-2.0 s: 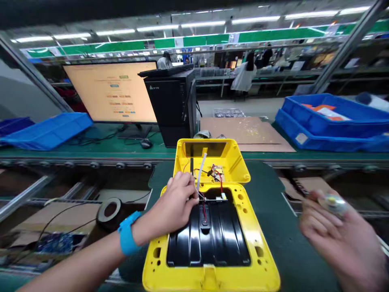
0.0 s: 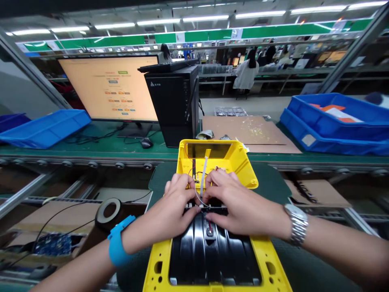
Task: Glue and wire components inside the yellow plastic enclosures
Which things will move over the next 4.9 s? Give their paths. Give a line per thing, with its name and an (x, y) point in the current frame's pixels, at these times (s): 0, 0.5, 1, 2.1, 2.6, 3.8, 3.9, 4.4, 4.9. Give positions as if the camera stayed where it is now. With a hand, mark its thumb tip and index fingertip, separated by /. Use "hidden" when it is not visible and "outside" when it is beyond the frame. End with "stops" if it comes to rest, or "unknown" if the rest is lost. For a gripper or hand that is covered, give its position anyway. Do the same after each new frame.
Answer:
yellow and white glue tube: (243, 147) hidden hidden (241, 142) (288, 143) (225, 200) (226, 200) stops
left hand: (198, 206)/(200, 206) (198, 206)/(196, 207) (198, 206)/(198, 207) (204, 191)/(212, 193) (212, 176)/(227, 181) (200, 176)/(221, 178) stops
right hand: (208, 217)/(207, 210) (202, 205)/(202, 201) (204, 206)/(197, 202) (237, 148)/(239, 139) (287, 139)/(272, 134) (211, 203)/(209, 200) (212, 203)/(210, 201) stops

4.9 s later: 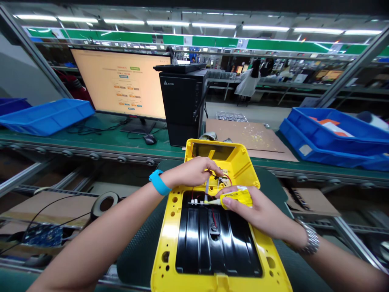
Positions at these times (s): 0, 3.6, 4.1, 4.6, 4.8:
yellow and white glue tube: (236, 198) (255, 152) stops
left hand: (207, 175)/(227, 178) (205, 189)/(202, 184) (222, 179)/(230, 179) (224, 184)/(236, 186) (218, 183)/(225, 185)
right hand: (223, 199)/(218, 198) outside unknown

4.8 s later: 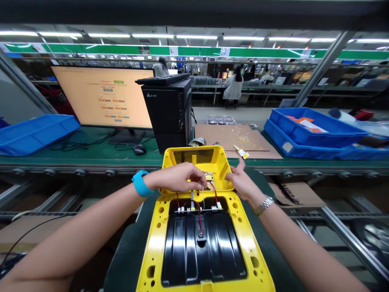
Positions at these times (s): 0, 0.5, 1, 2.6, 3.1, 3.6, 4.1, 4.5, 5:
left hand: (203, 189)/(211, 190) (201, 181)/(209, 180) (200, 179)/(209, 178) unknown
right hand: (223, 174)/(240, 158) (224, 166)/(237, 149) (204, 178)/(217, 162) (268, 190)/(283, 172) (256, 202)/(261, 181) (193, 164)/(193, 164) (172, 169)/(173, 173) (169, 183)/(170, 186) (167, 184)/(171, 187)

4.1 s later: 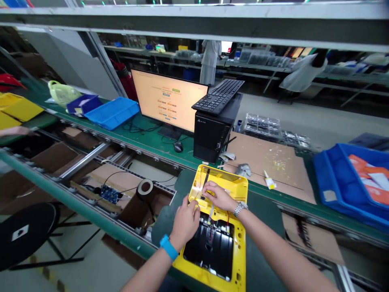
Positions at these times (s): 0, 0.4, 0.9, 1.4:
right hand: (203, 193)/(203, 196) (198, 200)/(199, 202) (197, 200)/(198, 202) (196, 198)/(197, 197)

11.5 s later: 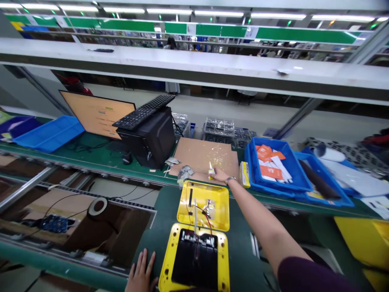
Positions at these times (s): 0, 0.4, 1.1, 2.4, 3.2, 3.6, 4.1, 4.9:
yellow and white glue tube: hidden (233, 205) (215, 225) (194, 192) (191, 191) (190, 192) (197, 208) (216, 251)
open yellow plastic enclosure: (199, 237) (199, 237) (199, 237) (199, 237) (199, 237) (199, 237) (199, 237) (190, 228)
left hand: (153, 278)/(154, 255) (137, 273)/(141, 251) (140, 271)/(142, 251) (155, 244)/(157, 226) (153, 244)/(156, 226) unknown

